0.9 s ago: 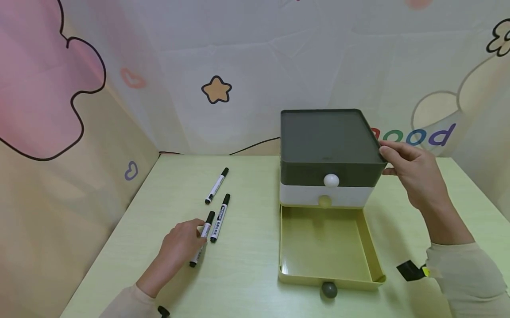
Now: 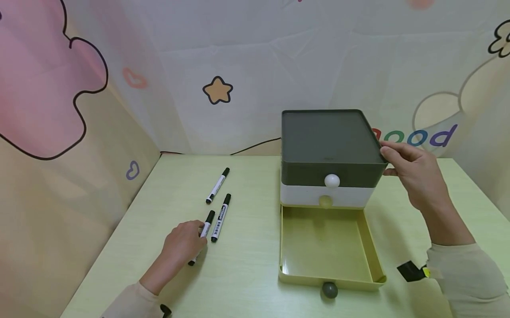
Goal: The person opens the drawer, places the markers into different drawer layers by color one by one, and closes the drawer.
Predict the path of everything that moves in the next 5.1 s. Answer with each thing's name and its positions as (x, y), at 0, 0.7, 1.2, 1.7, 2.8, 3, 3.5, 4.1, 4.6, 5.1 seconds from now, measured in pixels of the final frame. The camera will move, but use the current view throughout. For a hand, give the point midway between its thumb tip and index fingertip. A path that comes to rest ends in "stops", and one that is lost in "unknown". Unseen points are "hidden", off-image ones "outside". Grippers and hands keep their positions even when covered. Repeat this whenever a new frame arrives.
white marker with black cap: (202, 238) (194, 233) (196, 230) (201, 229) (217, 224) (220, 222) (237, 223) (264, 231) (280, 234) (300, 235)
left hand: (209, 229) (203, 224) (204, 220) (209, 219) (224, 216) (228, 214) (242, 216) (270, 224) (286, 225) (303, 227)

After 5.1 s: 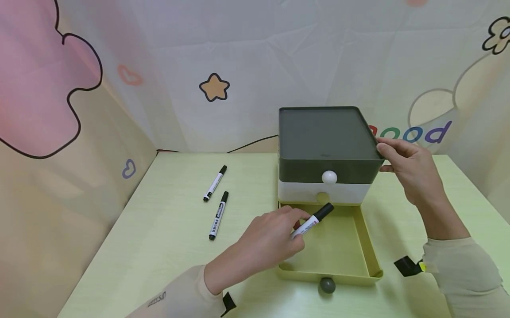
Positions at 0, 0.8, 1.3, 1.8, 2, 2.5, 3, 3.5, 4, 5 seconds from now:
white marker with black cap: (298, 232) (318, 241) (323, 249) (323, 254) (324, 256) (324, 259) (324, 261) (320, 272) stops
left hand: (301, 224) (318, 235) (322, 242) (321, 248) (321, 249) (321, 253) (321, 253) (319, 249) (317, 240) (287, 221)

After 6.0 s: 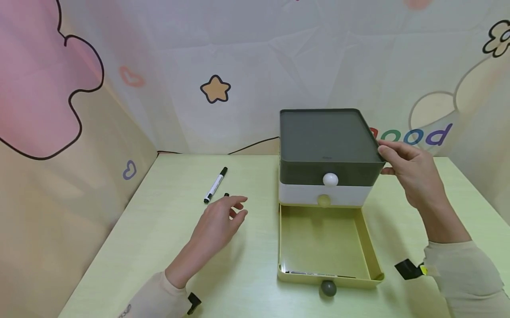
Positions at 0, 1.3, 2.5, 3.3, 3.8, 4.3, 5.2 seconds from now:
left hand: (250, 203) (228, 199) (228, 207) (226, 207) (225, 202) (224, 199) (232, 197)

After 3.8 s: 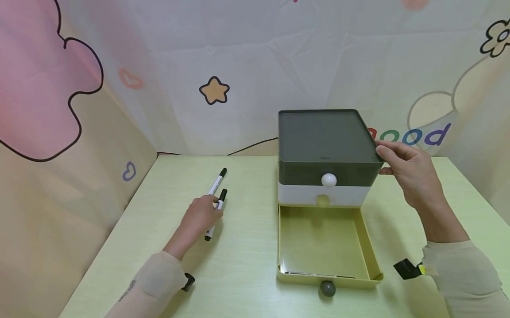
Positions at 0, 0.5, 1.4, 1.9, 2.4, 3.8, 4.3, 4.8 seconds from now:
white marker with black cap and barcode label: (216, 215) (215, 212) (223, 210) (236, 215) (244, 218) (273, 222) (282, 226) (289, 227)
left hand: (224, 203) (223, 200) (231, 198) (244, 203) (251, 205) (281, 211) (291, 215) (297, 216)

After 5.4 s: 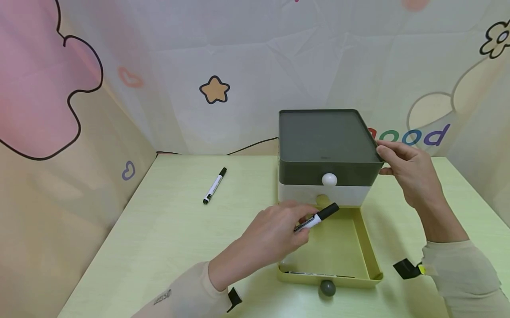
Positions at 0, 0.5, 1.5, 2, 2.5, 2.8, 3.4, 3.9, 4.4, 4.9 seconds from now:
white marker with black cap and barcode label: (299, 229) (312, 235) (321, 249) (323, 255) (323, 264) (324, 271) stops
left hand: (309, 218) (320, 226) (329, 242) (329, 249) (328, 251) (328, 249) (325, 237) (317, 230) (308, 221) (297, 214)

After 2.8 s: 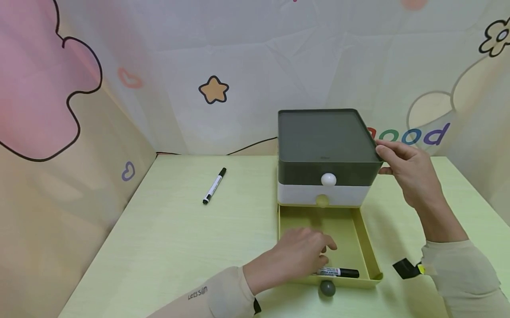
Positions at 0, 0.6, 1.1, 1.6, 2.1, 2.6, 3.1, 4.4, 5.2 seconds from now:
left hand: (328, 248) (324, 237) (317, 230) (307, 220) (296, 214) (281, 203) (268, 194) (228, 173) (220, 174)

